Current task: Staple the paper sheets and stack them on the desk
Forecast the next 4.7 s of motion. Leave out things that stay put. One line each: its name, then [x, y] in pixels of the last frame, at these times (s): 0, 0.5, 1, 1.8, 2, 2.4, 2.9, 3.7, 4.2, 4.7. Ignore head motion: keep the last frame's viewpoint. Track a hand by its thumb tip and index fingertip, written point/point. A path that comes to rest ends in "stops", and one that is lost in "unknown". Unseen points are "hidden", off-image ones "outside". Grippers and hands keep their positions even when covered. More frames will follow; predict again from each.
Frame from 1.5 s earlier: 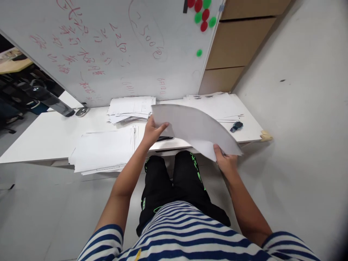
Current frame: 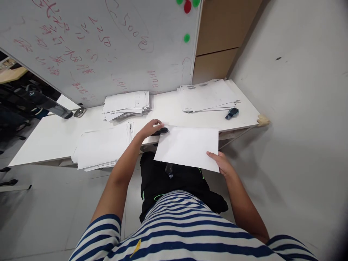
plain white paper sheets: [189, 147] [190, 147] [191, 145] [213, 105] [212, 87] [201, 96] stops
left hand: [164, 125]/[162, 125] [175, 118]/[170, 114] [161, 128]/[160, 126] [160, 129]/[155, 127] [160, 129]/[154, 128] [160, 129]/[154, 129] [159, 129]/[154, 126] [127, 164]/[121, 150] [127, 158]/[125, 148] [126, 158]/[125, 148]
right hand: [205, 153]/[205, 152] [207, 152]/[207, 152] [210, 149]/[211, 148] [236, 111]/[236, 109] [230, 88]/[233, 89] [195, 106]/[201, 95] [183, 123]/[190, 115] stops

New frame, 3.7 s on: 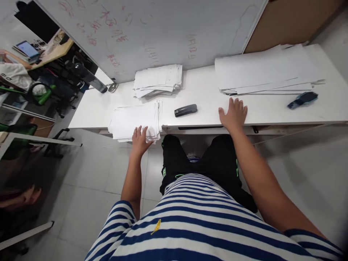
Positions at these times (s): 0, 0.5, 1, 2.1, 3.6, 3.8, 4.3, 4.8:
paper sheets with printed form: [134, 121] [134, 122] [134, 122] [172, 123] [203, 103] [203, 107] [221, 120] [234, 127]
left hand: [152, 141]/[147, 128] [152, 136]/[151, 126] [152, 135]/[151, 126] [126, 117]/[132, 120] [176, 111]/[173, 111] [175, 111]/[173, 111] [185, 112]/[185, 112] [188, 112]/[185, 107]
right hand: [220, 109]/[231, 99] [220, 109]/[230, 99] [220, 109]/[230, 99] [213, 138]/[202, 132] [225, 111]/[226, 110] [230, 116]/[229, 117] [250, 131]/[250, 128] [261, 138]/[263, 136]

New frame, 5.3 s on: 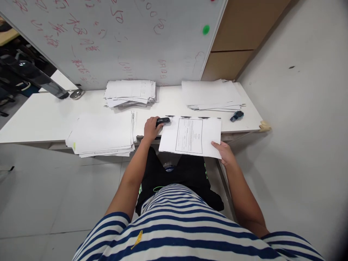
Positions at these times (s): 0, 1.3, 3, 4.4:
paper sheets with printed form: [191, 136] [188, 135] [211, 94] [211, 94]
left hand: [162, 123]/[160, 118] [168, 105]/[165, 104] [163, 119]/[159, 117] [133, 129]/[122, 122]
right hand: [210, 141]/[211, 140] [208, 147]/[207, 147] [218, 107]/[227, 98] [196, 127]/[194, 122]

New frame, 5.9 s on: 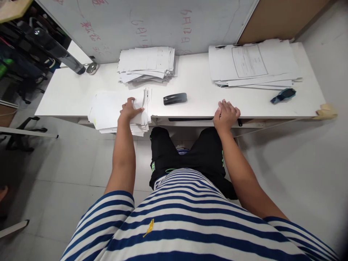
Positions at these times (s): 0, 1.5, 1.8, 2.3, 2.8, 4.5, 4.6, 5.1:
plain white paper sheets: [119, 109] [119, 109] [118, 110] [125, 115] [128, 118] [176, 139] [180, 135] [228, 66]
left hand: [143, 109]/[134, 100] [142, 110]/[132, 101] [142, 109]/[132, 100] [149, 112]/[140, 102] [133, 118]/[131, 114] [154, 143]/[154, 145] [154, 142]/[155, 142] [163, 94]/[163, 94]
right hand: [219, 109]/[218, 102] [143, 129]/[144, 126] [142, 124]/[142, 126] [151, 127]/[152, 131] [156, 119]/[159, 121] [201, 131]/[197, 131] [212, 129]/[207, 128] [237, 88]/[234, 88]

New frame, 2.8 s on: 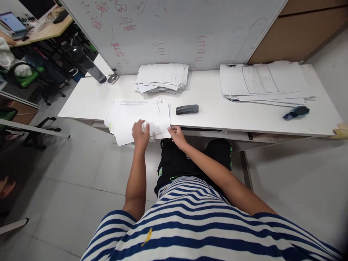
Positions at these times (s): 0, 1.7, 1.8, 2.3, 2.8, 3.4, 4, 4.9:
plain white paper sheets: [142, 125] [186, 148] [191, 144] [240, 86] [213, 103] [213, 102] [214, 104] [231, 136]
left hand: [147, 125]/[145, 121] [164, 150]/[163, 152] [165, 149]/[165, 149] [181, 105]/[180, 105] [177, 105]/[180, 107] [186, 106]/[180, 100] [187, 107]/[183, 106] [190, 111]/[188, 107]
right hand: [168, 127]/[171, 129] [213, 142]/[208, 142] [225, 140]/[219, 139] [251, 104]/[247, 103] [235, 112]/[234, 110] [232, 114]/[233, 111] [227, 116]/[232, 112] [248, 148]/[251, 145]

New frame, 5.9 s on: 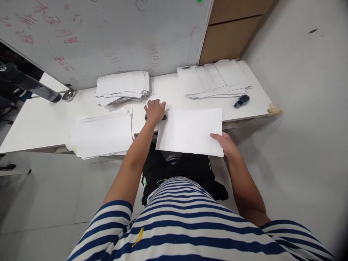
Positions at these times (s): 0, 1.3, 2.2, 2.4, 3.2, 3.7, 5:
plain white paper sheets: [190, 131] [217, 124] [199, 83] [203, 82] [209, 78] stops
left hand: [166, 102]/[162, 102] [164, 121]/[159, 109] [163, 119]/[157, 116] [163, 118]/[157, 116] [164, 119]/[157, 116] [164, 119]/[158, 115] [127, 126]/[125, 125]
right hand: [209, 134]/[210, 133] [238, 135]/[240, 132] [201, 92]/[207, 78] [179, 105]/[180, 93] [179, 94]/[177, 88] [179, 105]/[181, 96] [175, 114]/[179, 105]

